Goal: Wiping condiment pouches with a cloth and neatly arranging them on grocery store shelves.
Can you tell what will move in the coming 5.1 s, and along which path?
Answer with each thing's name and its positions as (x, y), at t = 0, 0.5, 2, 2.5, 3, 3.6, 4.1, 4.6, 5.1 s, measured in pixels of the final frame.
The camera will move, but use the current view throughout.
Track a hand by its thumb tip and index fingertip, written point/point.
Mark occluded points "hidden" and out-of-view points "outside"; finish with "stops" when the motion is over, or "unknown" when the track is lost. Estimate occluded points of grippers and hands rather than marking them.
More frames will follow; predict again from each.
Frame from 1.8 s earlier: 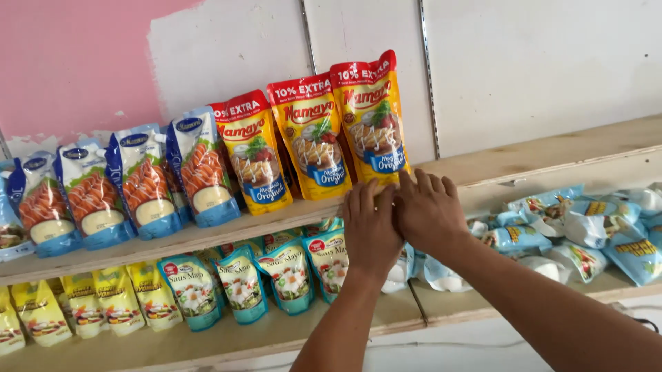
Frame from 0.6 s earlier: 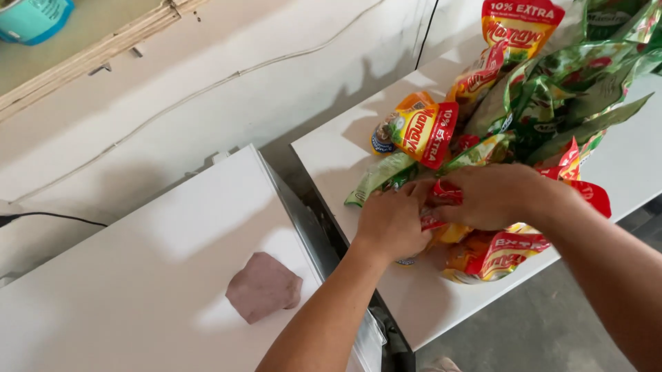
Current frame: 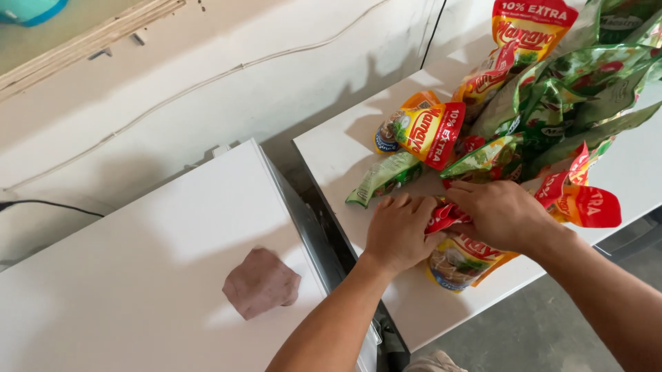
pinkish-brown cloth: (261, 283) (261, 283) (261, 283) (263, 278) (272, 269) (245, 275) (254, 294) (269, 242) (257, 250)
yellow Mamayo mayonnaise pouch: hidden hidden (197, 281) (202, 288) (199, 280) (277, 261) (285, 271) (275, 278) (276, 269)
yellow Mamayo mayonnaise pouch: (460, 253) (308, 267) (100, 290) (103, 281) (130, 279) stops
yellow Mamayo mayonnaise pouch: hidden hidden (98, 308) (118, 308) stops
yellow Mamayo mayonnaise pouch: hidden hidden (76, 335) (93, 343) stops
left hand: (447, 241)/(433, 204) (325, 220)/(316, 204) (155, 329)/(144, 304) (155, 337)/(142, 297) (240, 293)/(190, 277) (273, 296)/(245, 279) (276, 311)/(219, 302) (272, 307)/(234, 295) (273, 307)/(217, 301)
right hand: (455, 228)/(448, 192) (344, 219)/(335, 199) (195, 324)/(207, 283) (248, 298)/(242, 267) (267, 276)/(266, 250) (262, 289)/(245, 263) (264, 302)/(243, 290) (280, 261)/(269, 234) (265, 268)/(254, 245)

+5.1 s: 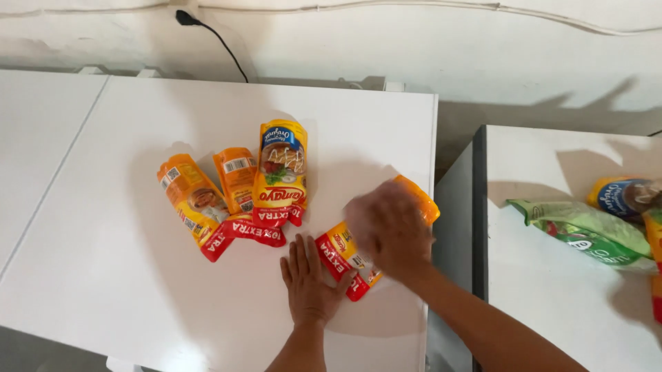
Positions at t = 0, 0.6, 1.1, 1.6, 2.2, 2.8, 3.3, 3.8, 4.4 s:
pinkish-brown cloth: (374, 214) (420, 206) (423, 206) (353, 235) (386, 186) (404, 236) (352, 273) hidden hidden
yellow Mamayo mayonnaise pouch: (372, 242) (373, 251) (379, 244) (372, 249) (370, 238) (370, 226) (383, 175) (444, 203) (603, 155)
left hand: (355, 277)/(307, 237) (362, 280)/(323, 239) (334, 270)/(329, 252) (325, 264)/(320, 274) (323, 255)/(320, 255) (324, 248)/(321, 249) (382, 150)/(382, 145) (504, 149)/(496, 147) outside/(628, 120)
right hand: (369, 236)/(370, 207) (417, 215)/(434, 221) (423, 189)/(428, 198) (356, 270)/(339, 246) (378, 219)/(371, 185) (370, 261)/(398, 226) (380, 232)/(431, 195) (422, 234)/(425, 214) (589, 210)/(589, 186)

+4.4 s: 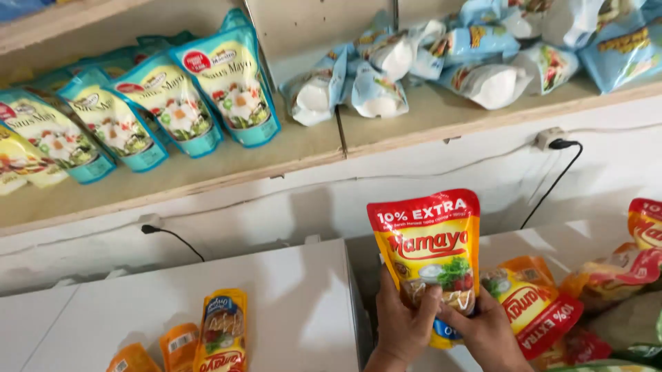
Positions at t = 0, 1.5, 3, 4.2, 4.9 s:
yellow Mamayo mayonnaise pouch: (432, 263) outside outside outside outside
left hand: (439, 281)/(413, 250) outside outside outside outside
right hand: (441, 303)/(443, 282) outside outside outside outside

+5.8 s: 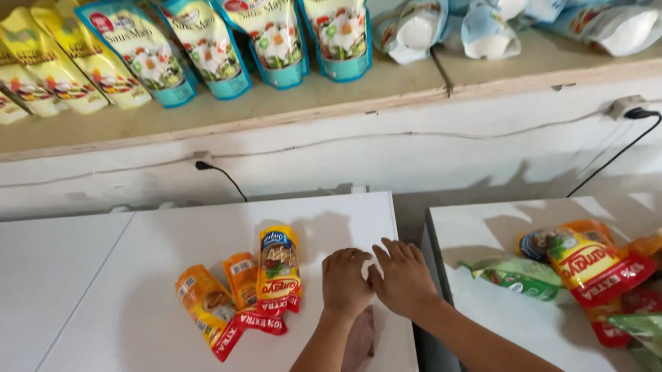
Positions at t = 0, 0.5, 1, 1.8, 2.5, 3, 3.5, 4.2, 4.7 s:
pinkish-brown cloth: (361, 339) (345, 322) (344, 324) (371, 276) (351, 317) (359, 296) (373, 267) (372, 270) (390, 257)
yellow Mamayo mayonnaise pouch: (278, 269) (285, 244) (310, 262) (347, 299) (357, 286) (354, 285) (350, 291) (350, 293) (356, 294)
left hand: (370, 271)/(368, 258) (292, 289)/(293, 270) (328, 299)/(329, 296) (329, 336)/(306, 310) (333, 341)/(300, 312) (330, 333)/(313, 312) (331, 334)/(313, 308) (332, 334)/(312, 306) (339, 340)/(332, 321)
right hand: (377, 268)/(378, 244) (343, 354)/(344, 309) (358, 342)/(354, 319) (364, 288)/(366, 256) (323, 330)/(315, 318) (331, 334)/(318, 326) (347, 283)/(335, 268) (368, 276)/(373, 253) (392, 264)/(396, 250)

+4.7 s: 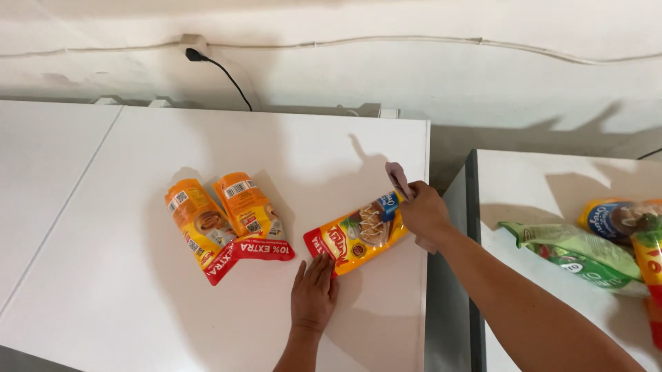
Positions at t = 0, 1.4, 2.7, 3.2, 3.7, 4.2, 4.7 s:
pinkish-brown cloth: (405, 194) (336, 265) (412, 301) (412, 301) hidden hidden hidden
yellow Mamayo mayonnaise pouch: (360, 234) (366, 227) (413, 195) (556, 179) outside hidden hidden
left hand: (336, 279)/(330, 259) (314, 261)/(312, 269) (390, 153)/(396, 169) (529, 195)/(482, 155) outside unknown
right hand: (404, 204)/(410, 189) (339, 310)/(326, 264) (396, 227)/(435, 175) (555, 132)/(532, 136) outside unknown

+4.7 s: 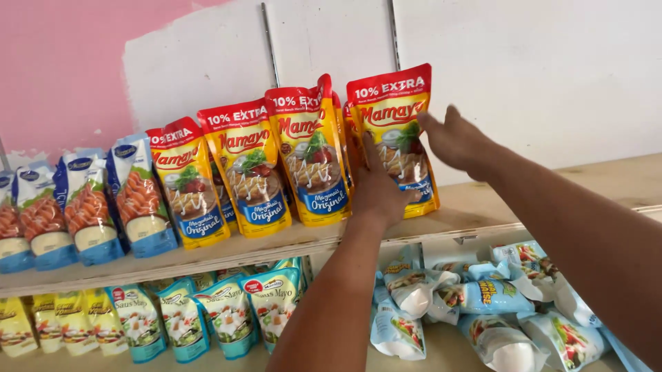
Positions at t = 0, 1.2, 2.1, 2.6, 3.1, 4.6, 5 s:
yellow Mamayo mayonnaise pouch: (397, 143) (372, 143) (378, 148) hidden hidden hidden hidden
left hand: (420, 198)/(360, 135) (393, 185)/(347, 134) (411, 226)/(398, 199) outside outside outside outside
right hand: (422, 107)/(456, 107) (413, 212)/(429, 215) (438, 193)/(447, 204) outside/(325, 365) outside outside outside

